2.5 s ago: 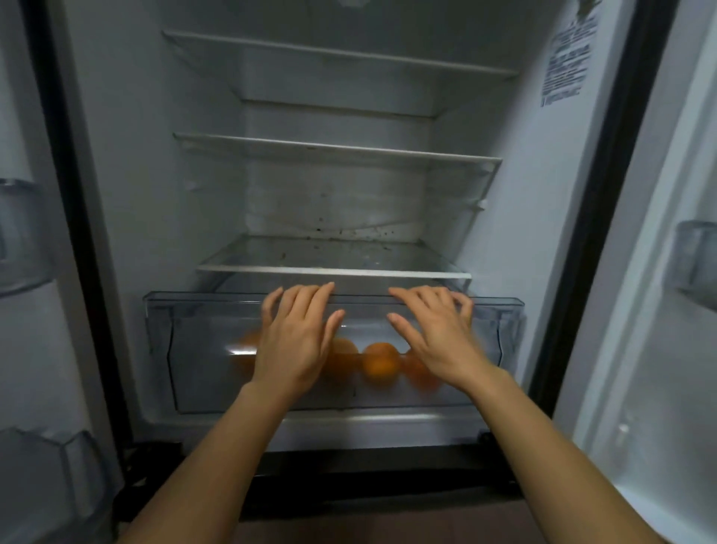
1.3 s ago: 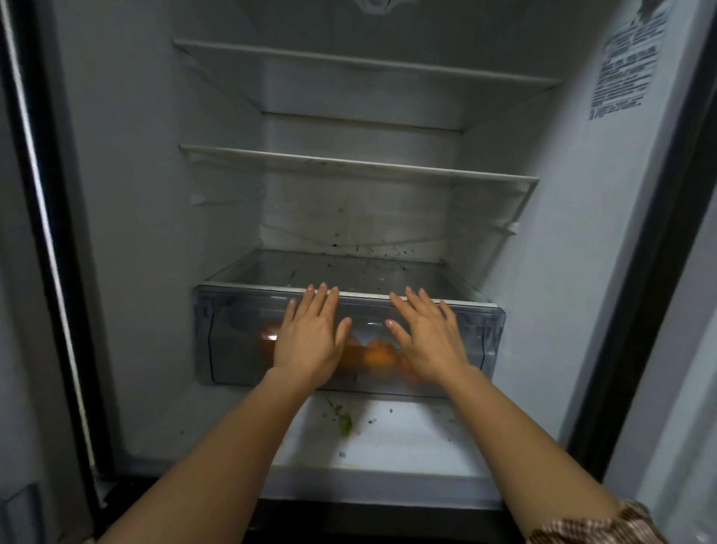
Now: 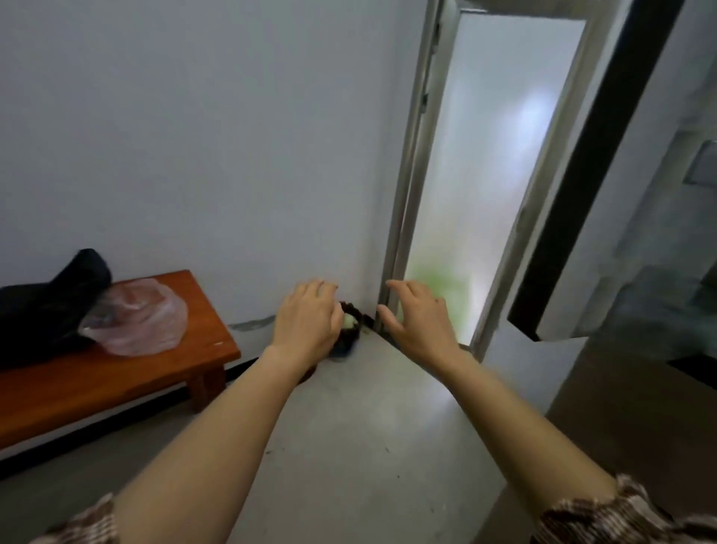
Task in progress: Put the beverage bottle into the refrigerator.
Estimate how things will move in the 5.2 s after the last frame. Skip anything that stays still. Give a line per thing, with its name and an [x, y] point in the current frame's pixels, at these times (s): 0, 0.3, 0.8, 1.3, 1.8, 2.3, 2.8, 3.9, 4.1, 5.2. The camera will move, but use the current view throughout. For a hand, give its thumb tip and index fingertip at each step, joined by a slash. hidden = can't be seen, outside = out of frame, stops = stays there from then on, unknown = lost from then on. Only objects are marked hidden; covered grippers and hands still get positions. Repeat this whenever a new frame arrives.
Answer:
orange juice bottle with yellow cap: hidden hidden hidden hidden [37, 295] [37, 295] [26, 292] [25, 298] [18, 290] [69, 249]
black plastic bag: [47, 314] [47, 314] [47, 314] outside [17, 318] [16, 322] [18, 326] [14, 319] [4, 299] [4, 299]
left hand: [336, 302]/[332, 285] [203, 296]/[203, 285] [80, 289]/[79, 281] [7, 307]/[15, 300] outside outside outside outside outside [66, 257]/[68, 238]
right hand: [381, 303]/[387, 279] [249, 294]/[258, 275] [124, 291]/[131, 278] [35, 288]/[44, 277] [60, 318]/[59, 289] [40, 294]/[56, 274] outside/[9, 285] outside/[0, 286] outside/[0, 282] [73, 219]/[74, 223]

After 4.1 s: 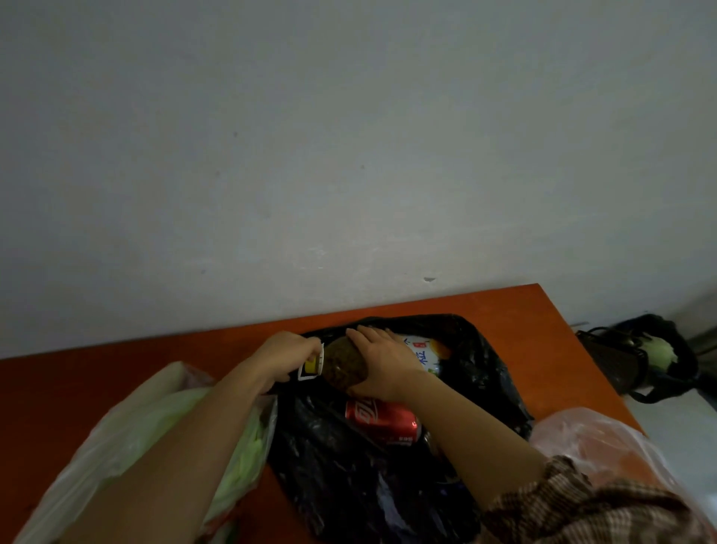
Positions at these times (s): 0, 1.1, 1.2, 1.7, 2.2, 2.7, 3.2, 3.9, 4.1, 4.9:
orange juice bottle with yellow cap: [379, 359] [539, 361] [547, 359] [545, 352] [614, 381] hidden hidden hidden hidden hidden
left hand: [319, 342]/[315, 356] [535, 389]/[515, 312] [542, 385]/[502, 304] [567, 392]/[518, 309] [631, 406]/[567, 301] unknown
right hand: [347, 387]/[346, 323] [624, 328]/[587, 313] [587, 300]/[572, 307] [542, 315]/[551, 286] [603, 298]/[614, 246] unknown

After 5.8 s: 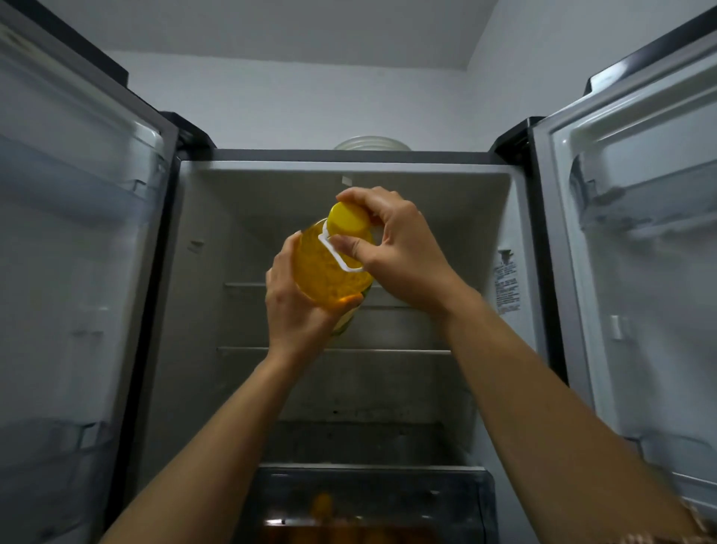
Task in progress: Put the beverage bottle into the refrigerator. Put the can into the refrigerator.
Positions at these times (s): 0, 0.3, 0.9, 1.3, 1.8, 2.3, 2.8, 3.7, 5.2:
orange juice bottle with yellow cap: [333, 267] [323, 284] [308, 324] [307, 325] [297, 324] [292, 322] stops
left hand: [364, 289]/[302, 231] [354, 309]/[297, 261] [282, 321]/[296, 315] [294, 309]/[299, 324] [285, 318]/[288, 314] [284, 336]/[276, 321] outside/[116, 479] unknown
right hand: [330, 237]/[337, 197] [322, 274]/[326, 239] [310, 331]/[310, 305] [307, 321]/[308, 314] [307, 324]/[306, 322] [320, 352]/[327, 326] [235, 527]/[266, 431] unknown

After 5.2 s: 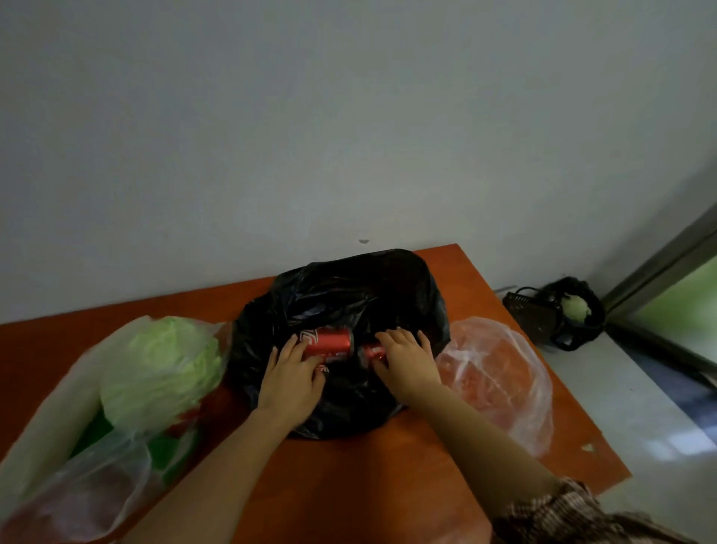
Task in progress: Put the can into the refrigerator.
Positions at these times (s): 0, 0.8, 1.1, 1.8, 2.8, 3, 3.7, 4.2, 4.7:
red cola can: [326, 342] [326, 338] [329, 331] [429, 303] hidden hidden hidden hidden hidden
red cola can: [376, 354] [370, 356] [370, 350] [501, 327] hidden hidden hidden hidden hidden
left hand: [323, 364]/[324, 353] [309, 357]/[310, 317] [322, 351]/[316, 326] [453, 317]/[428, 275] unknown
right hand: [374, 353]/[377, 327] [376, 369]/[369, 335] [371, 361]/[372, 329] [478, 334]/[513, 301] unknown

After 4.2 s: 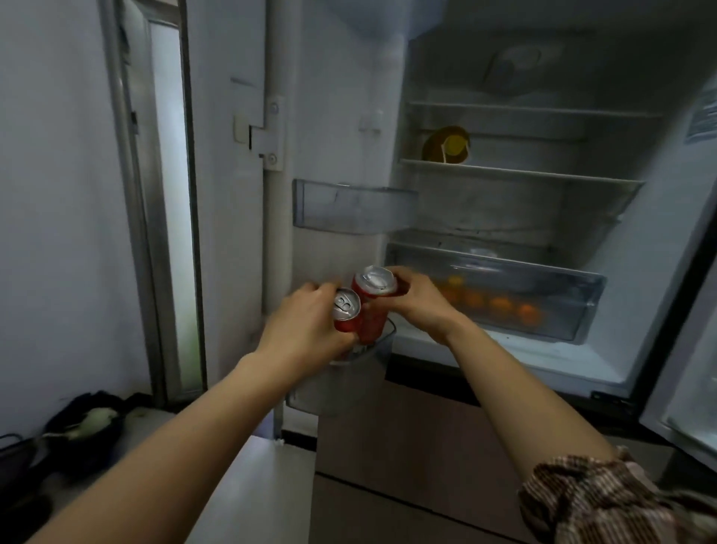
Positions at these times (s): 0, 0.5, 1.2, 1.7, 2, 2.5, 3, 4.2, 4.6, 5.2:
red cola can: [346, 316] [330, 344] stops
red cola can: [372, 303] [357, 324] [363, 330] stops
left hand: [357, 333]/[345, 295] [357, 341]/[339, 309] [338, 317]/[335, 299] outside outside unknown
right hand: [368, 310]/[373, 280] [365, 330]/[355, 306] [359, 303]/[357, 275] [7, 390]/[14, 349] outside unknown

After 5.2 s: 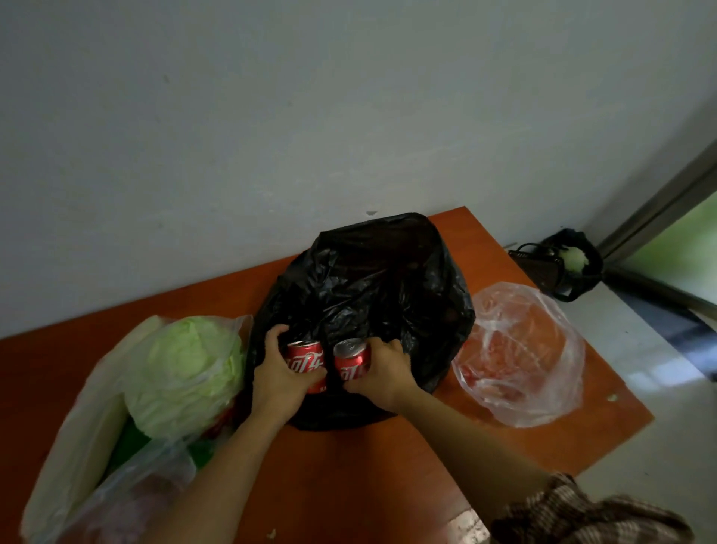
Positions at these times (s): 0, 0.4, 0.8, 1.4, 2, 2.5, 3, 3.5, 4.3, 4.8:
red cola can: [306, 367] [342, 349] [615, 384] hidden hidden hidden hidden hidden hidden hidden
red cola can: [353, 363] [409, 338] outside hidden hidden hidden hidden hidden hidden hidden
left hand: [328, 371]/[293, 325] [364, 353]/[328, 295] [632, 395]/[592, 277] unknown
right hand: [345, 382]/[364, 347] [397, 359]/[417, 305] outside unknown

